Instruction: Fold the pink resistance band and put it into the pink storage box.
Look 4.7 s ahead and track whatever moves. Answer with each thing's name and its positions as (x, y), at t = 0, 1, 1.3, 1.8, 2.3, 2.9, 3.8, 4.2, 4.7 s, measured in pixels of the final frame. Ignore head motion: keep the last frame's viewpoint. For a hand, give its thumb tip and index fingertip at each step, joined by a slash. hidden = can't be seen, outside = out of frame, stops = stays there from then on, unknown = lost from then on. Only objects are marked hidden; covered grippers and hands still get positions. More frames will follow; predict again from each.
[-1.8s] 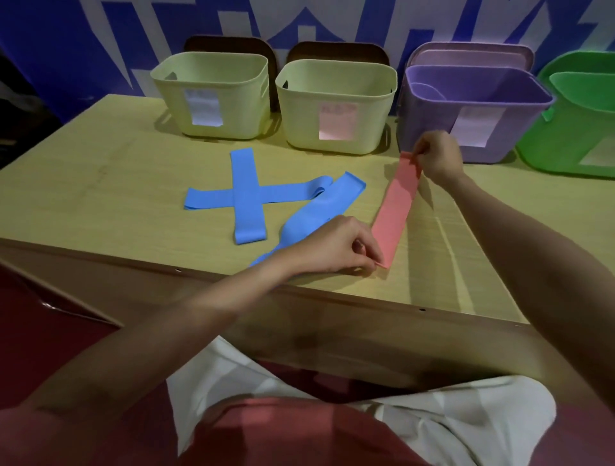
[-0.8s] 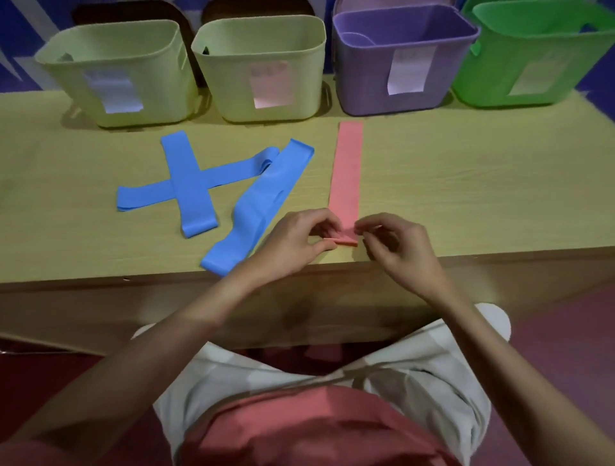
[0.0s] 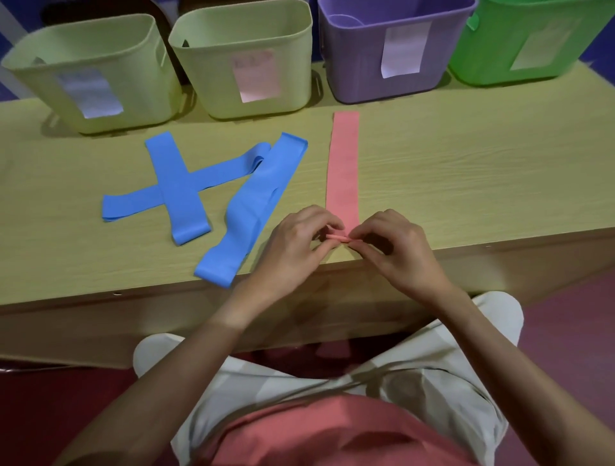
left hand: (340, 240)/(340, 230) (337, 240)/(332, 239) (336, 238)/(333, 232) (332, 234)/(328, 235) (337, 236)/(330, 234) (333, 230)/(328, 228) stops
right hand: (348, 244)/(350, 237) (351, 242)/(350, 235) (352, 242)/(352, 237) (349, 241)/(352, 235) (349, 238)/(351, 234) (351, 233)/(354, 229) (351, 232)/(355, 228) (351, 236)/(355, 229) (353, 231)/(355, 224)

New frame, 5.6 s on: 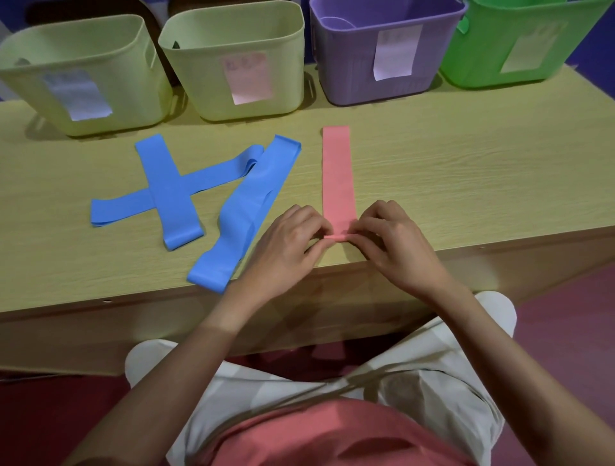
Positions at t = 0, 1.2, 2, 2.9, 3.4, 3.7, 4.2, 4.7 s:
pink resistance band: (338, 184) (342, 193) stops
right hand: (347, 236)/(349, 230) (345, 249)/(351, 243) (347, 243)/(352, 237) (351, 241)/(353, 234) (346, 247)/(350, 235) (350, 239)/(350, 233) (344, 245)/(346, 232) (347, 237)/(349, 231)

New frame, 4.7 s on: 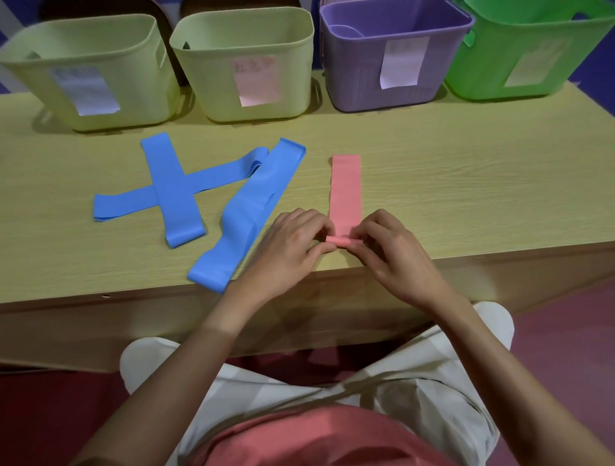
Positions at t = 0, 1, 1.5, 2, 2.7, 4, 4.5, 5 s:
pink resistance band: (346, 202) (345, 204) (344, 208) (344, 207) (341, 209) (342, 215) stops
right hand: (349, 242)/(350, 236) (345, 246)/(350, 237) (347, 246)/(350, 238) (348, 246)/(349, 238) (348, 247)/(350, 237) (347, 254)/(347, 237) (348, 244)/(346, 237) (347, 244)/(345, 235)

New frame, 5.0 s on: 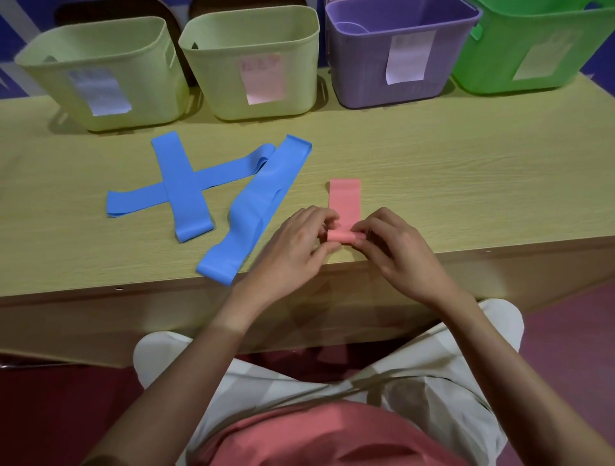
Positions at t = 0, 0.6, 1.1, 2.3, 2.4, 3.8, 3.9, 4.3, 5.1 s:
pink resistance band: (345, 212) (345, 214) (342, 217) (339, 224) (339, 225) (337, 226) (336, 226) (335, 222) (333, 212)
left hand: (338, 240)/(337, 223) (336, 237)/(335, 231) (336, 239)/(332, 233) (331, 245)/(327, 232) (330, 243)/(327, 233) (330, 235)/(325, 228) (328, 234)/(325, 226) (326, 228)/(320, 220) (321, 222)/(318, 202)
right hand: (353, 238)/(351, 229) (353, 242)/(352, 231) (351, 249)/(352, 225) (351, 242)/(350, 232) (350, 241)/(350, 231) (344, 241)/(347, 222) (344, 242)/(346, 226) (347, 224)/(345, 215) (337, 214)/(338, 204)

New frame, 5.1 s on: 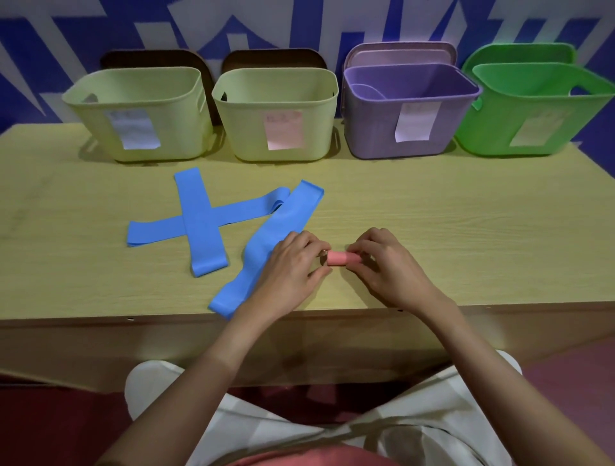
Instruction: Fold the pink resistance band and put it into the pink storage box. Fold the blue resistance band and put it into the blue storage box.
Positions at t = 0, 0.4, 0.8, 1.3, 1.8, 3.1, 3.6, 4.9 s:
pink resistance band: (342, 258) (340, 245) (310, 180) (277, 76) (257, 27) (293, 128) (292, 121) hidden
left hand: (330, 267)/(329, 248) (332, 248)/(328, 234) (300, 184)/(299, 178) (272, 87)/(274, 82) (246, 36)/(247, 38) (246, 83)/(240, 73) (246, 84)/(240, 73) (192, 242)/(188, 254)
right hand: (346, 260)/(347, 251) (344, 246)/(339, 246) (328, 172)/(318, 175) (282, 82)/(280, 68) (257, 25)/(258, 21) (283, 123)/(287, 116) (287, 116)/(285, 119) (331, 191)/(335, 187)

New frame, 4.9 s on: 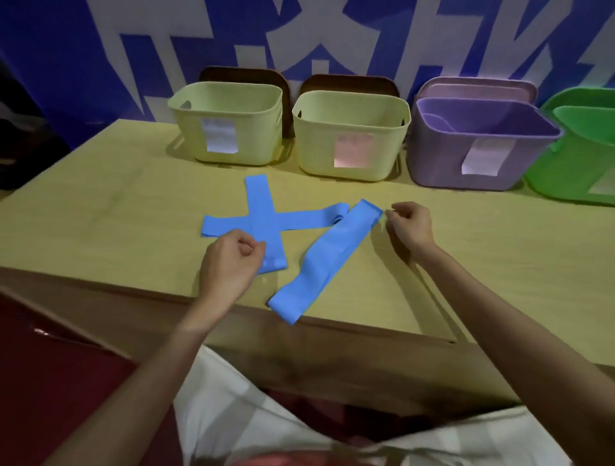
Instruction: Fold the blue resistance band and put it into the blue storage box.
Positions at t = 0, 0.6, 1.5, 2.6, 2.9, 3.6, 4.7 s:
blue resistance band: (328, 257) (328, 259) (345, 225) (377, 228) (402, 239) (421, 239) (421, 253)
left hand: (260, 242)/(255, 253) (289, 299)/(280, 322) (263, 239)/(259, 245) (303, 190)/(299, 191) (360, 169)/(358, 176) (400, 178)/(405, 182) (399, 311)/(395, 299)
right hand: (389, 213)/(392, 209) (371, 202)/(372, 210) (414, 205)/(416, 206) (472, 234)/(474, 227) (475, 261)/(465, 261) (429, 295)/(428, 290) (424, 311)/(423, 306)

